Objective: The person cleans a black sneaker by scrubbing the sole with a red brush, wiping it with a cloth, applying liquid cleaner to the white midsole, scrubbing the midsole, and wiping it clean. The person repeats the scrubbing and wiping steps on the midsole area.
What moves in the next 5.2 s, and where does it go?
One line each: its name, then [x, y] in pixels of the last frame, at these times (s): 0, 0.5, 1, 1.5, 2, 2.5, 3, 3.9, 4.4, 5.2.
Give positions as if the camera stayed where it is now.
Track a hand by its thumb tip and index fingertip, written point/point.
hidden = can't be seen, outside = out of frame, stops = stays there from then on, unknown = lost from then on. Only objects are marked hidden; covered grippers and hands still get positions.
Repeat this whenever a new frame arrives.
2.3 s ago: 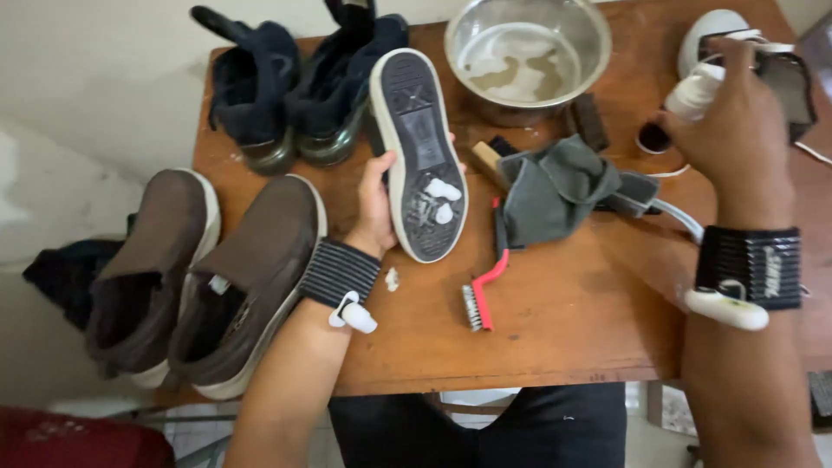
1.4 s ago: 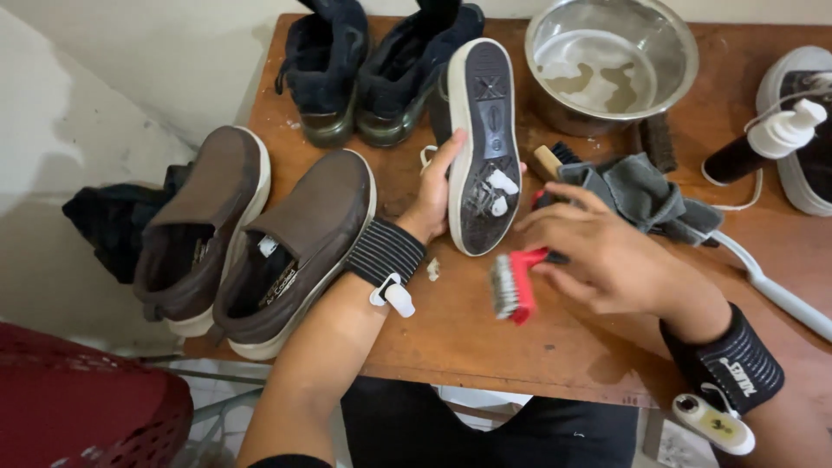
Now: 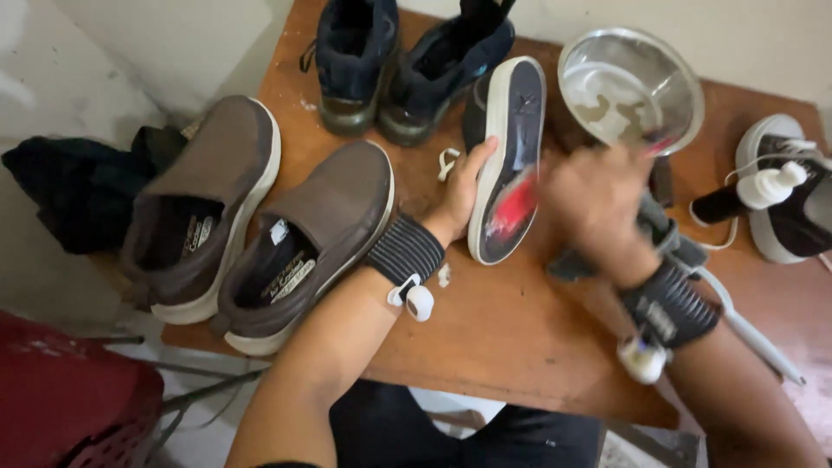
red scrub brush: [530, 195] [531, 188] [520, 215] [510, 234] [544, 184] [526, 203] [521, 230] [557, 168] [511, 228] [544, 184]
right hand: [556, 164]/[568, 191] [530, 170]/[552, 182] [519, 190]/[539, 209] [607, 160]/[601, 177] [549, 138]/[570, 170] [593, 135]/[586, 165] [617, 143]/[624, 183] [554, 146]/[569, 178] [519, 177]/[523, 208] [564, 121]/[579, 150]

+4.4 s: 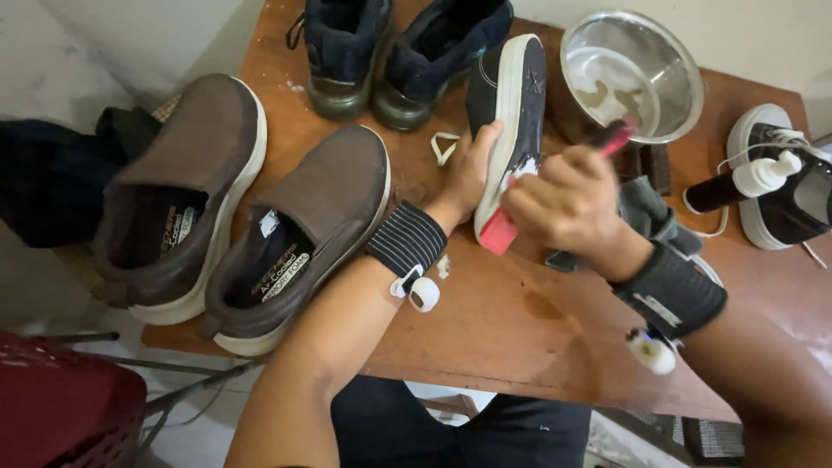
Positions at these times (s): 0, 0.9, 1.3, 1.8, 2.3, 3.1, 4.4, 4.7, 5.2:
red scrub brush: [515, 220] [547, 174] [521, 208] [544, 152] [528, 200] [545, 185] [521, 220] [536, 191] [538, 185]
right hand: [524, 166]/[526, 198] [570, 108]/[584, 138] [578, 106]/[586, 140] [561, 119]/[563, 149] [553, 141]/[554, 174] [556, 146]/[561, 172] [635, 153]/[616, 171] [534, 161]/[537, 191] [625, 94]/[597, 127]

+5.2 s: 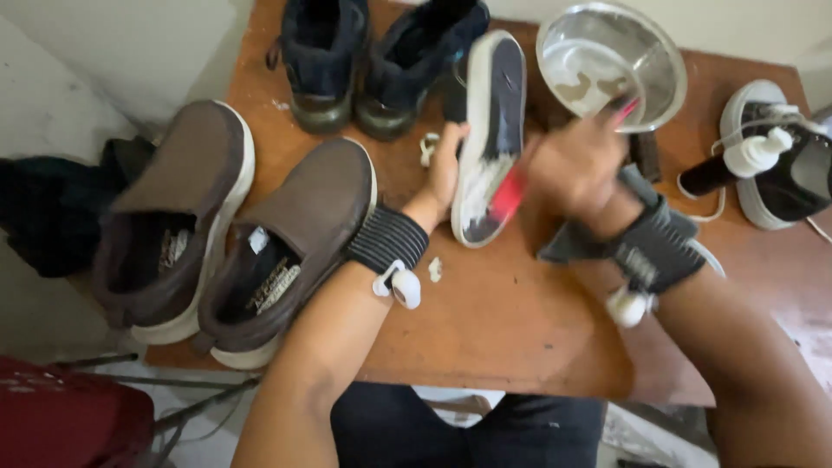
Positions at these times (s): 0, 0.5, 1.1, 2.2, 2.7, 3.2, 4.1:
red scrub brush: [523, 185] [549, 160] [511, 215] [504, 228] [530, 196] [528, 211] [548, 181]
left hand: [485, 129]/[494, 136] [471, 129]/[468, 143] [461, 125]/[466, 134] [464, 119]/[475, 132] [464, 118]/[468, 136] [464, 115]/[478, 131] [470, 110]/[485, 134]
right hand: [601, 89]/[577, 123] [572, 118]/[576, 153] [543, 146]/[544, 171] [487, 185]/[524, 201] [516, 161]/[548, 192] [523, 183]/[547, 201] [561, 133]/[564, 166]

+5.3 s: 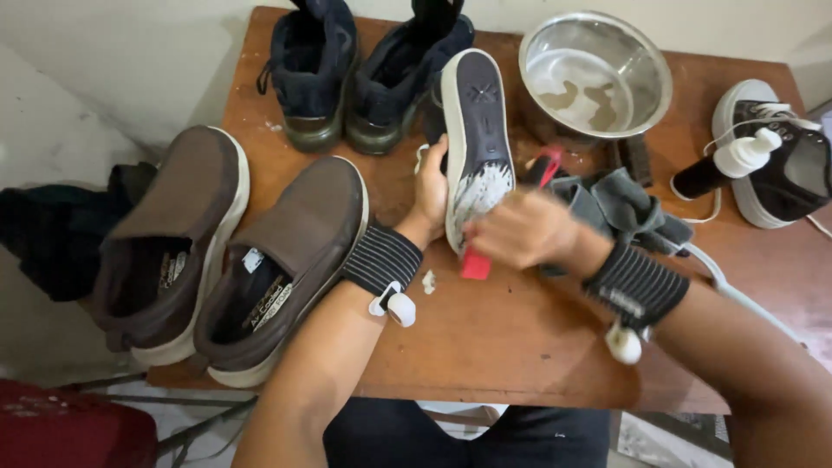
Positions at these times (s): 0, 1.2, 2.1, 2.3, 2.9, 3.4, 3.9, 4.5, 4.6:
red scrub brush: [489, 247] [524, 158] [522, 319] [526, 319] stops
gray cloth: [611, 211] [611, 211] [611, 211] [611, 211] [613, 219] [619, 202] [539, 202] [538, 206] [545, 228]
left hand: [445, 123]/[452, 145] [437, 131]/[450, 130] [451, 119]/[465, 130] [451, 120]/[470, 124] [440, 119]/[466, 118] [444, 123]/[467, 125] [451, 129]/[457, 126] [447, 118]/[456, 134] [447, 117]/[458, 135]
right hand: [477, 218]/[499, 237] [519, 122]/[537, 156] [526, 331]/[543, 320] [536, 337]/[540, 319] [578, 222]/[577, 205] [671, 167]/[668, 157] [450, 230]/[450, 234] [477, 255]/[474, 263] [500, 222]/[496, 230]

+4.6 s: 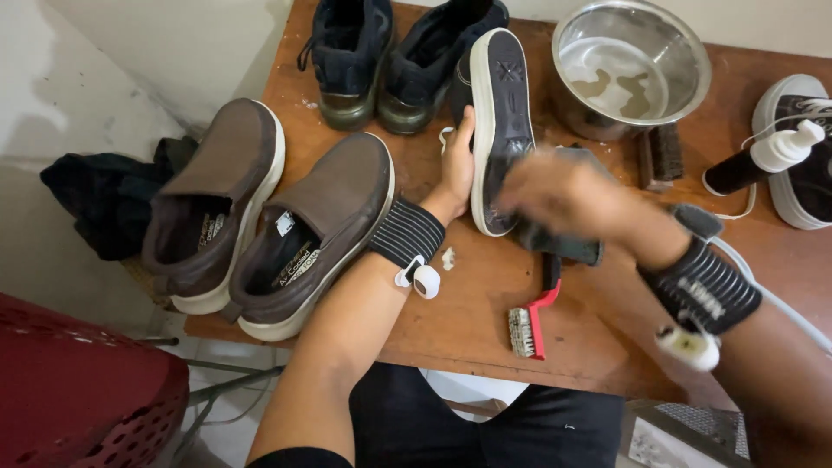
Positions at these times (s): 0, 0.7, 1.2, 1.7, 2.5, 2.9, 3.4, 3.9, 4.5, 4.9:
gray cloth: [562, 208] [561, 194] [554, 185] [541, 183] [549, 197] [545, 198] [544, 188] [635, 135] [545, 170] [557, 174]
left hand: [472, 101]/[483, 121] [467, 103]/[477, 125] [465, 102]/[472, 124] [468, 98]/[478, 120] [474, 99]/[478, 125] [470, 94]/[472, 126] [472, 91]/[481, 115] [465, 107]/[502, 107] [480, 98]/[489, 104] [480, 94]/[483, 112]
right hand: [517, 200]/[512, 207] [511, 199]/[504, 202] [507, 183]/[498, 186] [501, 161]/[504, 163] [485, 228]/[483, 239] [489, 215]/[496, 220] [479, 212]/[484, 211] [712, 71]/[728, 36] [522, 185]/[525, 181] [513, 219]/[511, 219]

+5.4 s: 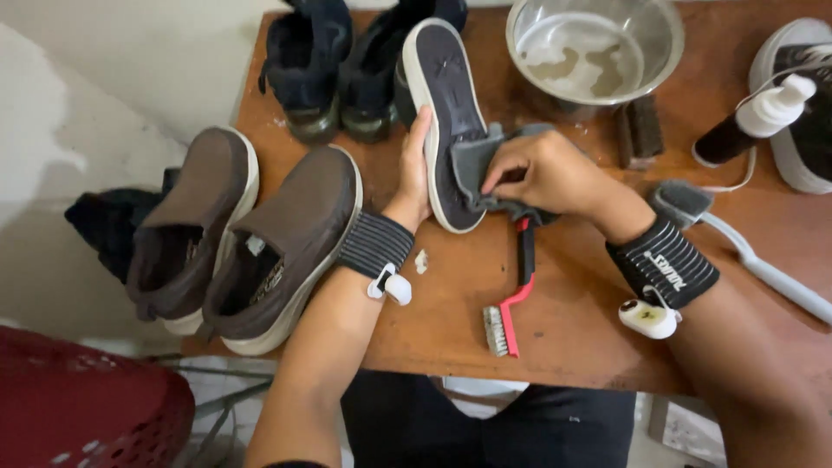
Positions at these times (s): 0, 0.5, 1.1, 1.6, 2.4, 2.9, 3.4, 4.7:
black sneaker with white midsole: [443, 125] [451, 133] [452, 130] [455, 134] stops
gray cloth: [507, 172] [519, 169] [528, 182] [515, 188] [527, 184] [486, 189] [495, 212] [490, 196]
left hand: [434, 95]/[450, 108] [437, 107]/[465, 102] [436, 109]/[458, 113] [435, 113]/[463, 113] [441, 110]/[456, 112] [430, 109]/[440, 120] [433, 103]/[445, 116] [439, 111]/[460, 115]
right hand: [483, 202]/[481, 200] [520, 152]/[515, 139] [503, 206]/[499, 195] [484, 192]/[476, 180] [488, 192]/[479, 182] [464, 207]/[460, 206] [480, 241]/[475, 237] [481, 210]/[476, 196]

